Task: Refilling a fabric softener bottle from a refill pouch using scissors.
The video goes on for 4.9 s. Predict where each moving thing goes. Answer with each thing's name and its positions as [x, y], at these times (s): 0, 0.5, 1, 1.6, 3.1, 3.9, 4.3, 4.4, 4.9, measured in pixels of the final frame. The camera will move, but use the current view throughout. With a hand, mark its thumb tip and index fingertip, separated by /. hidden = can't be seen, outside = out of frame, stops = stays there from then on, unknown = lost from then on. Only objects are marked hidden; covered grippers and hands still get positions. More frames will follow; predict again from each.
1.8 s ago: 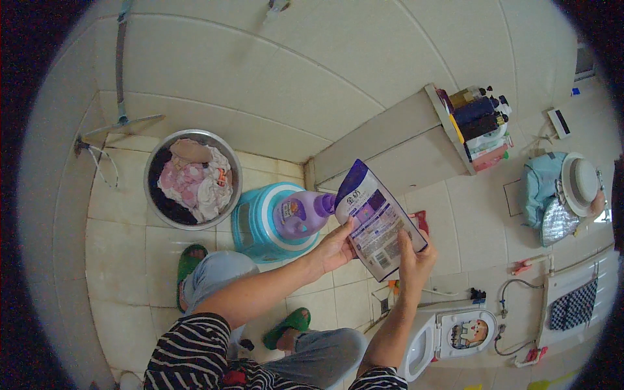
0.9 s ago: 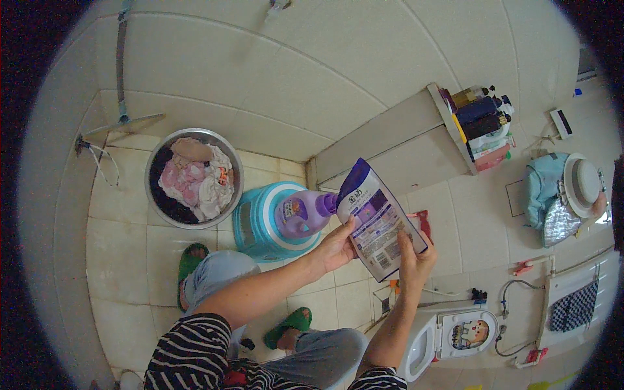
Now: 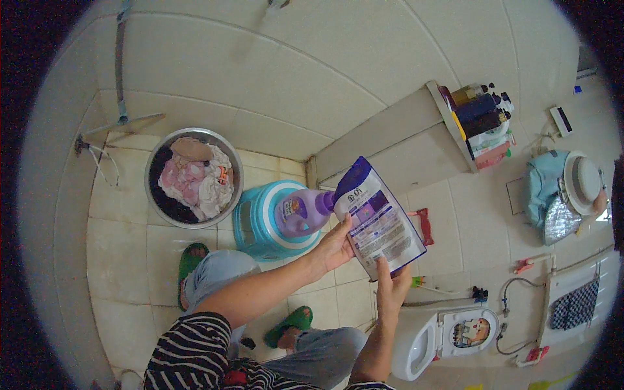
right hand: [381, 261]/[393, 249] [391, 255]/[394, 251] [391, 257]/[394, 255] [398, 253]/[399, 250] stops

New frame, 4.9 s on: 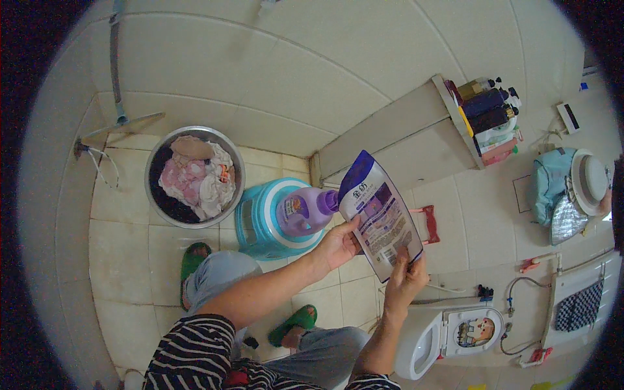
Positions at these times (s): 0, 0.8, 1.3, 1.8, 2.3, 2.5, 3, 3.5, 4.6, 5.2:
left hand: [356, 217]/[363, 217] [352, 210]/[360, 211] [348, 208]/[358, 208] [359, 222]/[372, 223] [367, 236]/[376, 235] [368, 235]/[378, 234] [368, 236]/[380, 234] [377, 262]/[388, 260] [359, 226]/[370, 223] [354, 217]/[366, 216]
right hand: [405, 254]/[405, 249] [404, 253]/[405, 251] [403, 254]/[404, 253] [405, 255]/[405, 252] [394, 257]/[402, 249] [387, 260]/[404, 247] [383, 269]/[383, 266] [385, 268]/[386, 267] [382, 272]/[384, 266] [382, 272]/[383, 269]

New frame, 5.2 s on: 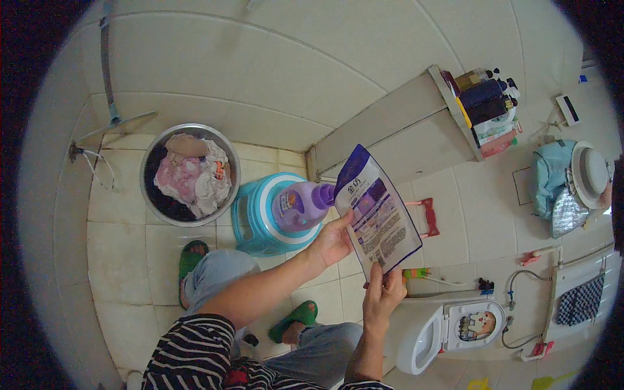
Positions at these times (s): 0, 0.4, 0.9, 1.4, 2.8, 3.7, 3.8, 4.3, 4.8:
left hand: [349, 210]/[362, 209] [347, 206]/[360, 205] [344, 204]/[359, 204] [363, 233]/[375, 233] [355, 208]/[370, 206] [348, 199]/[365, 199] [347, 199]/[366, 199] [343, 198]/[362, 198] [350, 203]/[373, 206]
right hand: [379, 266]/[380, 263] [378, 266]/[379, 264] [377, 266]/[379, 265] [377, 261]/[380, 262] [382, 258]/[383, 258] [384, 261]/[384, 260] [384, 262]/[384, 261] [385, 261]/[385, 262] [390, 258]/[389, 258]

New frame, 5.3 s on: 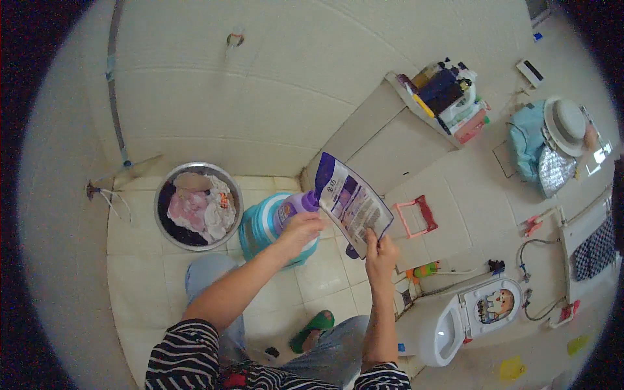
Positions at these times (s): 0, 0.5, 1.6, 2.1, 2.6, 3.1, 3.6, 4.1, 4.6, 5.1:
white and purple refill pouch: [351, 203] [351, 201] [352, 191] [346, 199] [347, 195] [345, 191] [350, 193] [351, 196] [344, 192] [341, 189]
left hand: [321, 221]/[321, 219] [322, 177]/[319, 149] [325, 176]/[323, 172] [351, 182]/[355, 169] [363, 188]/[362, 180] [361, 185]/[359, 178] [360, 187]/[357, 182] [365, 193]/[366, 189] [359, 183]/[362, 180] [356, 182]/[357, 179]
right hand: [369, 234]/[371, 234] [367, 229]/[372, 230] [374, 216]/[377, 208] [371, 213]/[369, 210] [377, 213]/[377, 208] [373, 209]/[373, 205] [374, 199]/[384, 191] [375, 197]/[379, 195] [355, 211]/[357, 200] [356, 203]/[354, 195]

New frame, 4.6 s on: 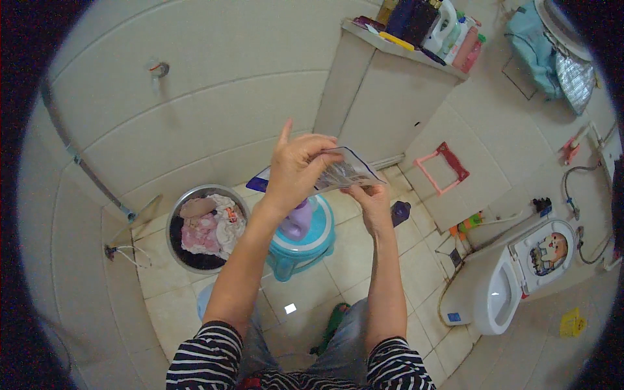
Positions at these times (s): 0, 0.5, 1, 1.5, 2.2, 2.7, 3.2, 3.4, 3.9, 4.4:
left hand: [330, 157]/[333, 153] [326, 157]/[327, 152] [340, 169]/[333, 150] [323, 169]/[321, 155] [295, 165]/[296, 160] [281, 177]/[281, 169] [283, 176]/[283, 170] [284, 178]/[283, 169] [292, 192]/[289, 172] [297, 191]/[294, 178]
right hand: [350, 188]/[350, 173] [345, 179]/[340, 170] [359, 174]/[353, 167] [347, 179]/[346, 171] [319, 188]/[322, 173] [319, 184]/[321, 173] [306, 193]/[314, 179] stops

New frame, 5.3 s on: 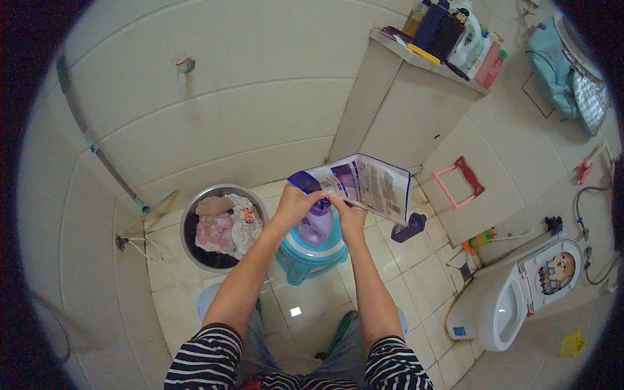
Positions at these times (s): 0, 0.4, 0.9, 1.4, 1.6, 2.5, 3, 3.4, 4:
white and purple refill pouch: [355, 184] [358, 190] [356, 185] [354, 188] [357, 189] [365, 191] [354, 198] [355, 199] [370, 199]
left hand: [327, 194]/[322, 186] [326, 193]/[320, 190] [320, 193]/[315, 183] [324, 195]/[316, 192] [325, 195]/[317, 195] [326, 195]/[320, 189] [315, 219]/[320, 194] stops
right hand: [331, 198]/[339, 188] [333, 195]/[342, 183] [330, 198]/[339, 188] [329, 203]/[331, 200] [326, 204]/[327, 201] [333, 204]/[338, 198] [334, 206]/[345, 199] [336, 208]/[346, 200] [344, 207]/[350, 201]

